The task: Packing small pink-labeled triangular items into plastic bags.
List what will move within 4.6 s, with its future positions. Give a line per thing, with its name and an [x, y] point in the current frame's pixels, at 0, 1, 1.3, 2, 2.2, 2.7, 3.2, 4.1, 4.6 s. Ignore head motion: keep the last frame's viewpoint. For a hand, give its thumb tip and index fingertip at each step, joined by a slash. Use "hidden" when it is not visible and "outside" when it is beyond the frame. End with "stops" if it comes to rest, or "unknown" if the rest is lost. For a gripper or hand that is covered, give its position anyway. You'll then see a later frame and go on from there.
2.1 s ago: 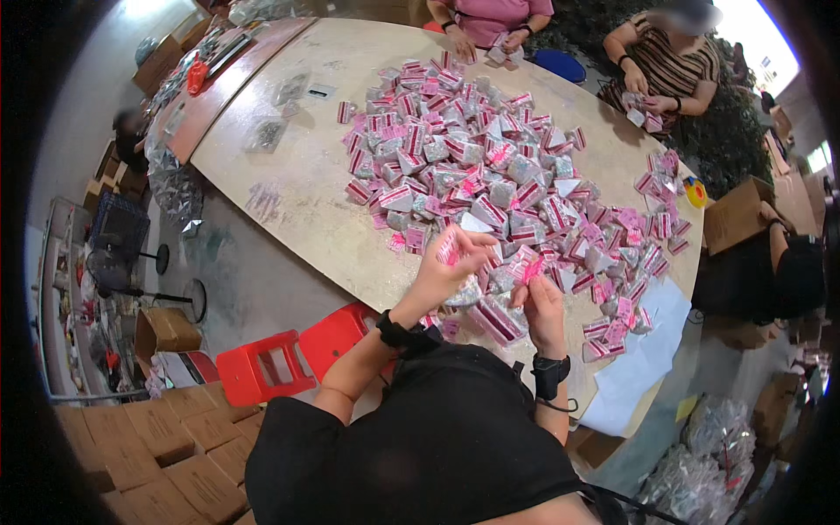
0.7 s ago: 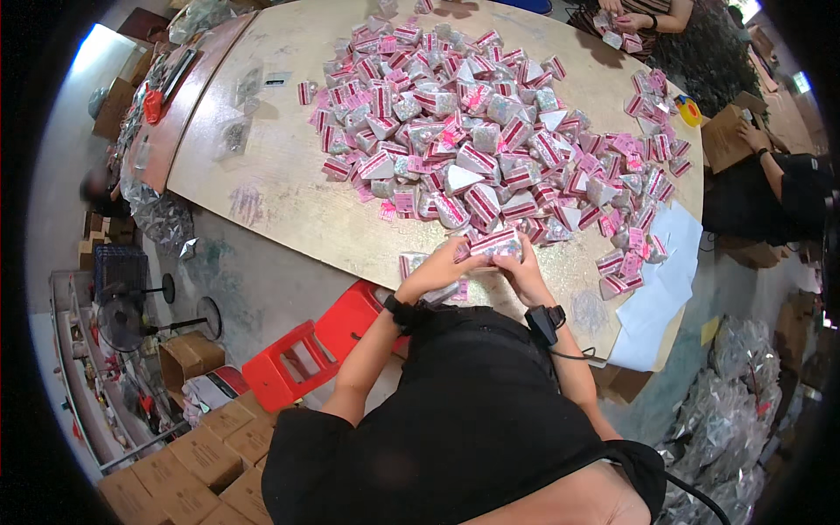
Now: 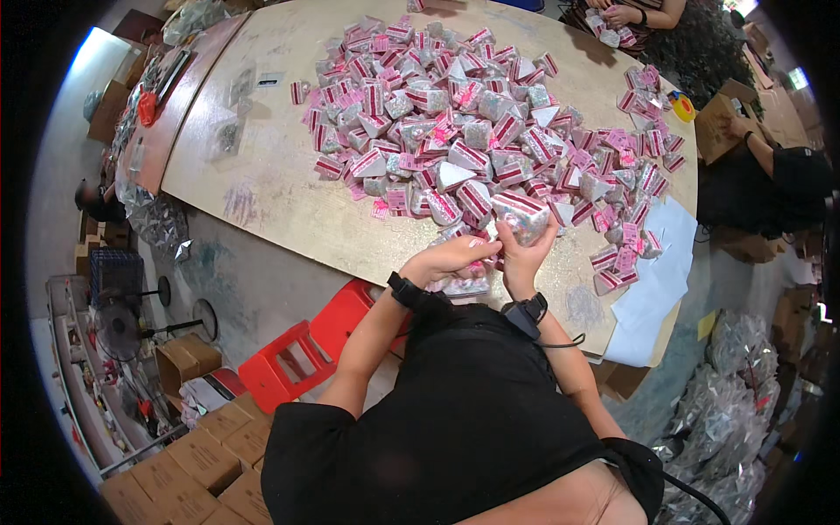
bunch of pink-labeled triangular packets: [462, 273] [463, 263] [464, 269] [451, 258] [454, 260] [460, 263] [484, 248] [464, 268] [482, 257]
pink-labeled triangular packet: hidden [523, 227] [523, 227] [519, 228] [518, 228] [502, 257] hidden hidden hidden
pink-labeled triangular packet: hidden hidden hidden hidden hidden hidden [549, 244] [526, 245] [528, 205]
left hand: [495, 246]/[494, 261] [472, 256]/[477, 235] [485, 250]/[490, 237] [479, 252]/[475, 239] [470, 243]/[463, 234] [500, 255]/[494, 228] [504, 262]/[487, 221] [479, 247]/[478, 232] [479, 215]/[491, 220]
right hand: [499, 224]/[543, 205] [476, 270]/[470, 263] [472, 262]/[467, 272] [527, 237]/[533, 216] [520, 235]/[535, 225] [528, 235]/[529, 237] [500, 239]/[503, 242] [547, 244]/[548, 241] [535, 248]/[532, 221]

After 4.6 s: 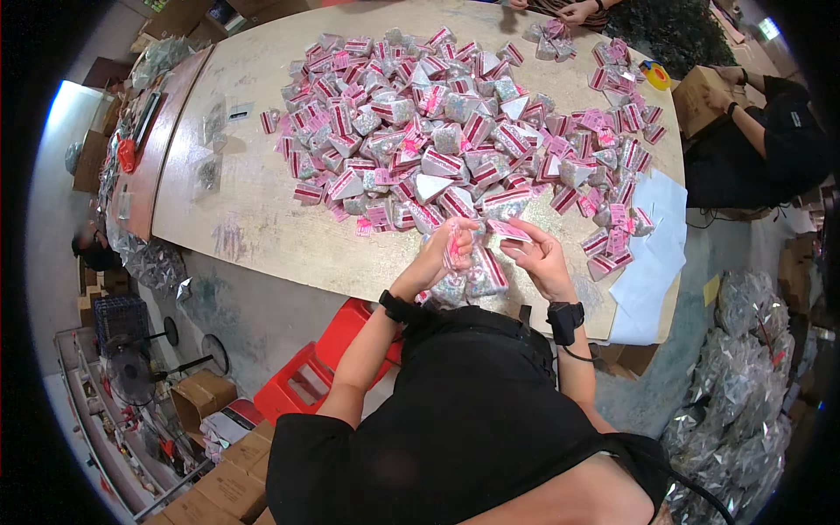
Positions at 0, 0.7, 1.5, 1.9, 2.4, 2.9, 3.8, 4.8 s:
bunch of pink-labeled triangular packets: [466, 265] [451, 262] [437, 263] [437, 268] [463, 264] [472, 271] [465, 268] [464, 266]
left hand: [457, 224]/[471, 227] [478, 236]/[476, 220] [434, 230]/[429, 236] [463, 244]/[448, 247] [494, 234]/[483, 207] [498, 269]/[487, 243] [496, 277]/[489, 257] [493, 278]/[490, 259]
right hand: [518, 248]/[512, 221] [470, 246]/[463, 242] [455, 289]/[456, 273] [502, 236]/[501, 239] [488, 270]/[488, 257] [506, 264]/[514, 249] [492, 276]/[502, 263] [490, 278]/[502, 263]

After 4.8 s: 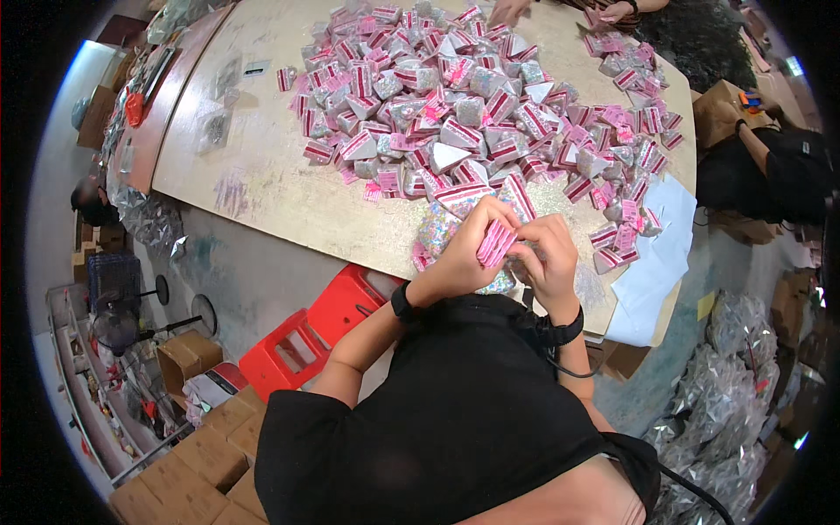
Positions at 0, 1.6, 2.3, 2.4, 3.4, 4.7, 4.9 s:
bunch of pink-labeled triangular packets: [480, 234] [472, 257] [462, 280] [463, 281] [486, 269] [497, 251] [520, 261]
left hand: [508, 250]/[509, 229] [505, 270]/[504, 244] [467, 262]/[469, 266] [471, 264]/[473, 268] [493, 244]/[496, 252] [508, 231]/[513, 238] [532, 230]/[540, 233]
right hand: [506, 249]/[520, 235] [505, 278]/[502, 261] [456, 290]/[462, 254] [459, 292]/[465, 256] [547, 279]/[550, 279] [578, 259]/[574, 242] [571, 259]/[567, 251]

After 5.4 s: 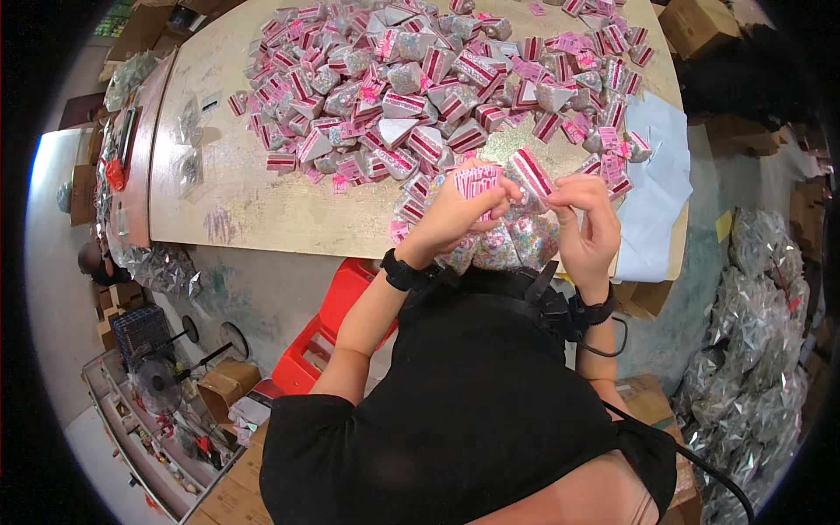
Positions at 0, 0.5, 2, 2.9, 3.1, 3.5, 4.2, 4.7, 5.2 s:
bunch of pink-labeled triangular packets: [491, 217] [487, 218] [468, 209] [482, 225] stops
thin clear plastic tie: [532, 199] [507, 201] hidden hidden hidden hidden hidden hidden hidden
left hand: [505, 194]/[510, 192] [504, 198]/[506, 182] [512, 235]/[509, 207] [512, 218]/[512, 206] [509, 217]/[509, 204] [507, 212]/[507, 202] [493, 197]/[495, 183] [494, 198]/[496, 185] [498, 205]/[496, 191]
right hand: [552, 199]/[557, 196] [515, 207]/[523, 199] [517, 230]/[512, 212] [514, 208]/[514, 197] [509, 207]/[509, 197] [507, 209]/[514, 201] [496, 192]/[505, 183] [493, 194]/[499, 184] [496, 196]/[496, 188]

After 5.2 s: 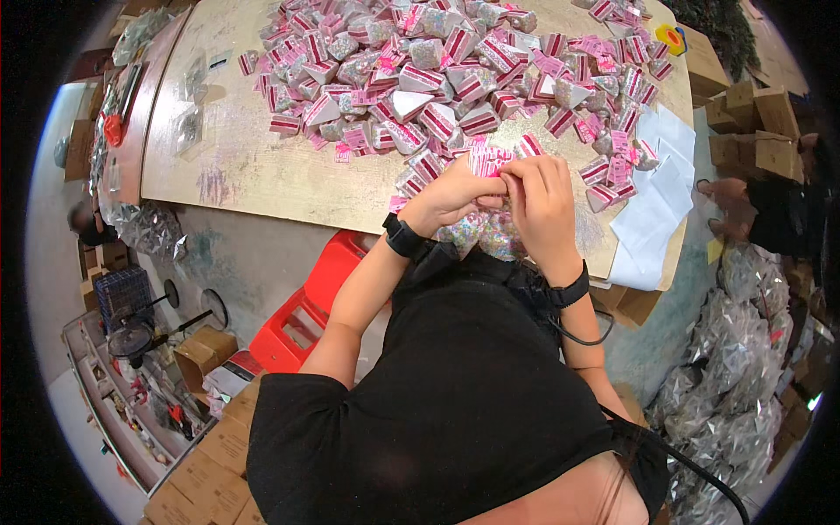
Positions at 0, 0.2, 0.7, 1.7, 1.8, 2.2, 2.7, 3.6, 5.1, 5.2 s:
bunch of pink-labeled triangular packets: [488, 205] [489, 204] [487, 205] [493, 191] [498, 193] [497, 187] [494, 176] [483, 184] [509, 179] [515, 175]
left hand: [511, 187]/[511, 172] [512, 188]/[513, 174] [513, 196]/[510, 172] [518, 166]/[513, 171] [511, 166]/[505, 173] [502, 159]/[502, 161] [503, 144]/[512, 147] [487, 141]/[490, 149] [522, 166]/[519, 157] [517, 153]/[515, 144]
right hand: [512, 176]/[514, 167] [511, 177]/[514, 167] [510, 187]/[505, 165] [533, 183]/[533, 171] [529, 185]/[529, 174] [526, 174]/[520, 157] [535, 166]/[527, 156] [551, 220]/[555, 221] [560, 243]/[561, 231] [561, 221]/[564, 206]

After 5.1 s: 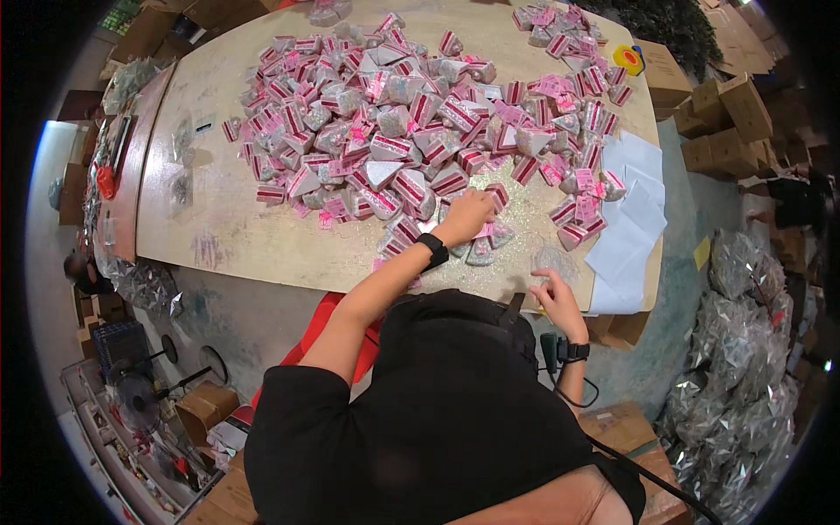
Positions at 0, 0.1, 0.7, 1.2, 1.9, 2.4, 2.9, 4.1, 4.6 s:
bunch of pink-labeled triangular packets: [480, 234] [485, 231] [470, 224] [478, 217] [485, 233] [472, 240] [468, 255] [493, 265] [506, 231]
thin clear plastic tie: hidden hidden [481, 204] hidden hidden hidden hidden [440, 306] hidden
left hand: [492, 220]/[487, 212] [485, 209]/[482, 201] [477, 207]/[473, 198] [481, 231]/[483, 241] [458, 224]/[460, 220] [489, 245]/[482, 240] [422, 272]/[423, 271] [404, 333]/[401, 332] [297, 301]/[313, 321]
right hand: [533, 288]/[534, 277] [531, 268]/[533, 254] [485, 215]/[480, 205] [497, 210]/[495, 215] [494, 240]/[493, 238] [463, 228]/[459, 224] [469, 290]/[465, 287] [502, 261]/[499, 263] [537, 206]/[541, 216]

